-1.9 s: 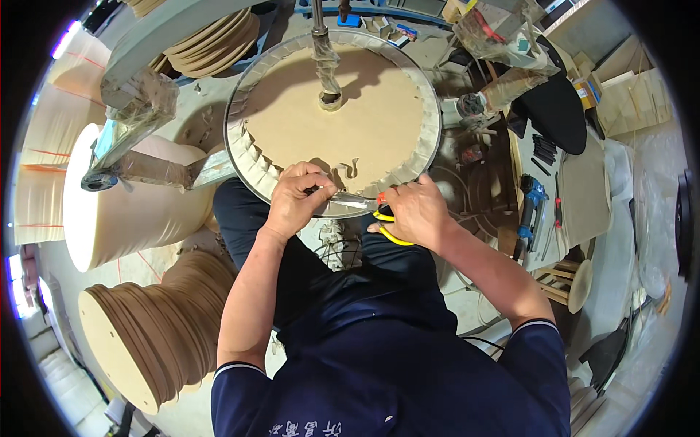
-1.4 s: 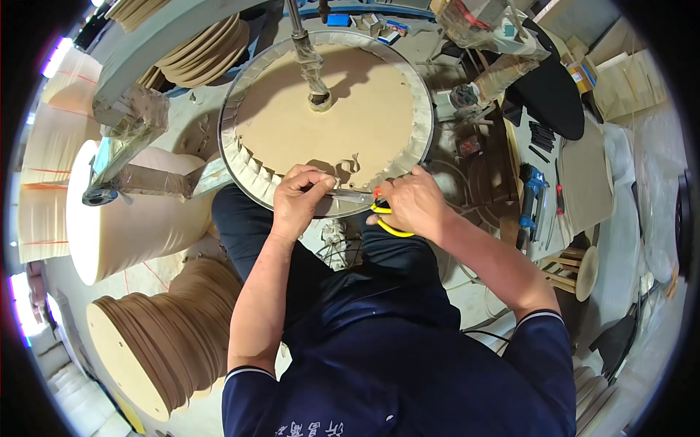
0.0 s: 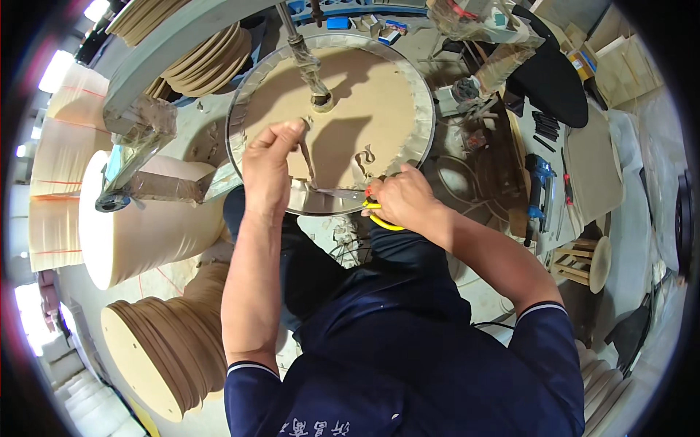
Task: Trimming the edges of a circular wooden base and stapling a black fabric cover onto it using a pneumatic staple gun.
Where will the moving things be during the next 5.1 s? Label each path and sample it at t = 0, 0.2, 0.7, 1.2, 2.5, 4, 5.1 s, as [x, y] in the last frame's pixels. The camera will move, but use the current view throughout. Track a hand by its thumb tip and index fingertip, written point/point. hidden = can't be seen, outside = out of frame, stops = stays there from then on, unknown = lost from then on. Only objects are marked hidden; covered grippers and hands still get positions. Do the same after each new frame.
yellow-handled scissors: [364, 198] [357, 197] [339, 198] [338, 200] [356, 197] [355, 196] [367, 213]
long beige fabric strip: [305, 151] [303, 148] [280, 135] [287, 109] hidden hidden hidden
wavy beige fabric strip: hidden hidden hidden hidden [312, 179] [334, 182] [316, 165]
left hand: [302, 127]/[305, 128] [296, 116]/[300, 116] [269, 95]/[273, 94] [214, 101]/[219, 97] [280, 202]/[282, 192] [309, 190]/[310, 187] [284, 163]/[288, 164]
right hand: [368, 221]/[381, 194] [359, 221]/[378, 194] [337, 221]/[359, 198] [338, 222]/[361, 196] [352, 221]/[375, 195] [357, 216]/[373, 188] [364, 237]/[388, 212]

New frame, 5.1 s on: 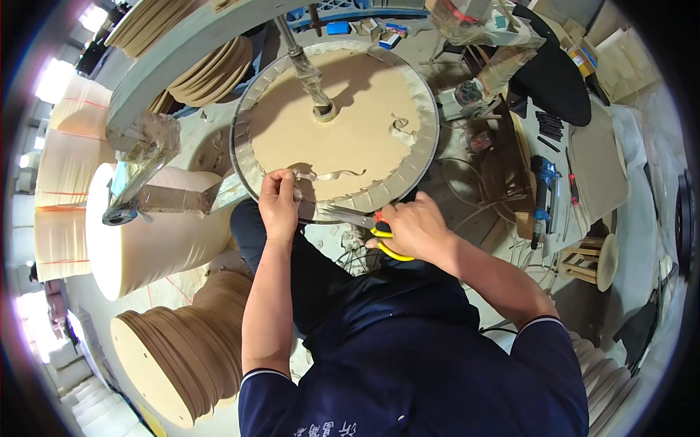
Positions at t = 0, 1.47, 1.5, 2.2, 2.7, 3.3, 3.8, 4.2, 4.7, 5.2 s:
yellow-handled scissors: [373, 222] [446, 228] [445, 226] [464, 225] [537, 222] [547, 217] hidden hidden hidden hidden
round wooden base with fabric rim: [332, 127] [332, 127] [332, 127] [328, 129] [343, 125] [338, 126] [345, 122] [345, 120] [343, 118] [342, 115]
black round fabric cover: [555, 75] [555, 75] [555, 75] [555, 75] [555, 75] [555, 75] [555, 75] [538, 59] [538, 55] [589, 64]
wavy beige fabric strip: [320, 175] [215, 256] [219, 259] hidden hidden hidden hidden hidden hidden hidden
left hand: [289, 174]/[293, 175] [220, 260]/[214, 258] [222, 264]/[214, 261] [328, 219]/[321, 199] [335, 212]/[335, 194] [309, 194]/[303, 180] [321, 188]/[307, 176] [315, 189]/[305, 178] stops
right hand: [371, 245]/[394, 219] [435, 229]/[454, 235] [434, 228]/[453, 234] [449, 228]/[460, 225] [532, 221]/[539, 228] [551, 218]/[557, 221] [540, 110]/[549, 108] [530, 94]/[539, 91] [537, 85]/[541, 89] [605, 93]/[605, 93]

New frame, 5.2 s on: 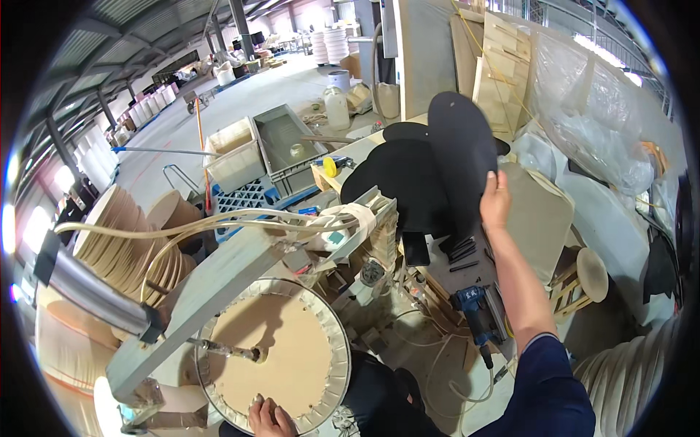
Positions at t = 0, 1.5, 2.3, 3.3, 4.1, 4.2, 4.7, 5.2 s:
black round fabric cover: [463, 158] [305, 417] [301, 408] [289, 393] [263, 371] stops
left hand: [277, 408]/[267, 400] [290, 404]/[278, 395] [271, 413]/[275, 411] [260, 428]/[261, 428] [223, 388]/[225, 390] [222, 385]/[223, 388] [223, 391]/[225, 395] [222, 394]/[224, 397]
right hand: [491, 173]/[493, 168] [364, 417]/[350, 405] outside/[284, 428] [376, 323]/[379, 322] [349, 328]/[367, 336] [350, 330]/[368, 337] [354, 334]/[374, 337] [347, 339]/[367, 341]

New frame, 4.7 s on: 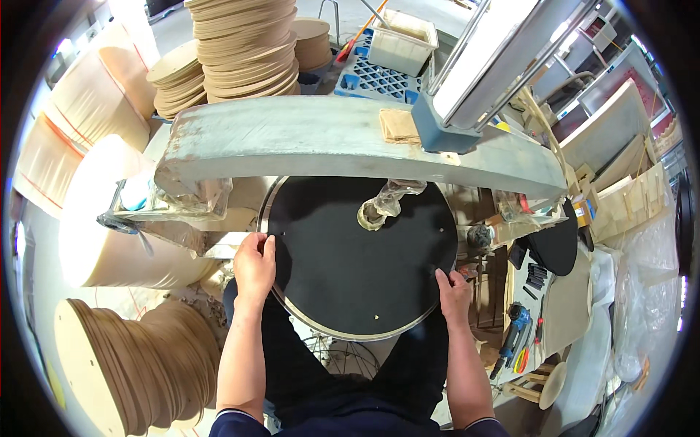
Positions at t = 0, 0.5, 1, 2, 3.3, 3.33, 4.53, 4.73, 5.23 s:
blue pneumatic staple gun: [515, 330] [515, 330] [515, 330] [515, 330] [515, 330] [515, 330] [516, 325] [524, 327] [438, 341]
left hand: [271, 236]/[266, 240] [264, 237]/[260, 242] [269, 237]/[264, 240] [258, 235]/[248, 238] [355, 341]/[362, 316] [355, 341]/[362, 316] [349, 336]/[371, 319] [349, 337]/[375, 322] [362, 338]/[392, 321]
right hand: [437, 272]/[447, 286] [434, 272]/[445, 286] [449, 262]/[447, 273] [435, 257]/[437, 274] [436, 254]/[439, 268] [436, 254]/[438, 267] [504, 332]/[520, 327] [515, 329]/[523, 325] [424, 356]/[427, 356]

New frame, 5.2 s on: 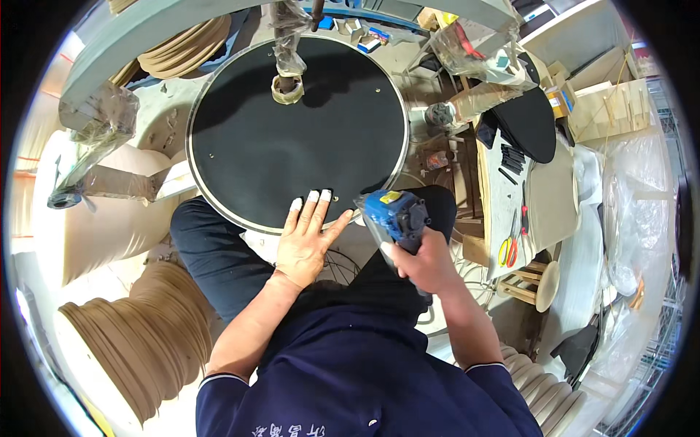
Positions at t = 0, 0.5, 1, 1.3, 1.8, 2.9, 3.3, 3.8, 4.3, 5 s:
blue pneumatic staple gun: [396, 222] [384, 226] [455, 227] [461, 237] [428, 236] [410, 242] [396, 243] [382, 238] [358, 233] [378, 233]
left hand: [321, 237]/[348, 211] [333, 237]/[353, 216] [368, 227]/[378, 190] [403, 191]/[391, 155] [231, 206]/[236, 185] [291, 225]/[297, 209] [292, 231]/[299, 215] [296, 234]/[303, 218] [308, 238]/[319, 220] [315, 236]/[320, 222]
right hand: [387, 246]/[393, 246] [374, 246]/[382, 245] [441, 235]/[437, 228] [447, 243]/[445, 236] [414, 250]/[414, 236] [393, 263]/[394, 259] [384, 263]/[389, 269] [369, 260]/[379, 269] [351, 256]/[361, 257] [364, 256]/[373, 257]

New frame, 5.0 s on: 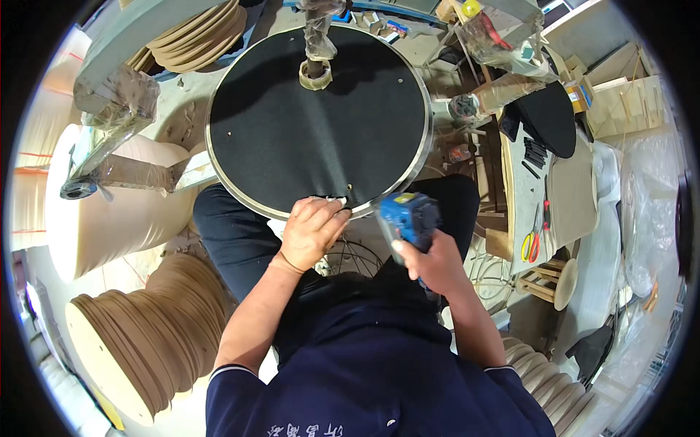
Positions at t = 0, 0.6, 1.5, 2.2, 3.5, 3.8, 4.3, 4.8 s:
blue pneumatic staple gun: [408, 223] [432, 231] [411, 236] [393, 222] [460, 224] [448, 223] [431, 226] [432, 229]
left hand: [342, 226]/[347, 212] [332, 198]/[325, 170] [334, 208]/[337, 201] [341, 223]/[346, 208] [429, 190]/[430, 174] [309, 186]/[312, 170] [322, 219]/[313, 192] [331, 218]/[334, 206]
right hand: [392, 246]/[401, 248] [416, 252]/[421, 263] [398, 259]/[404, 260] [383, 248]/[392, 250] [444, 237]/[444, 231] [432, 241]/[430, 231] [415, 250]/[415, 238] [418, 253]/[418, 250]

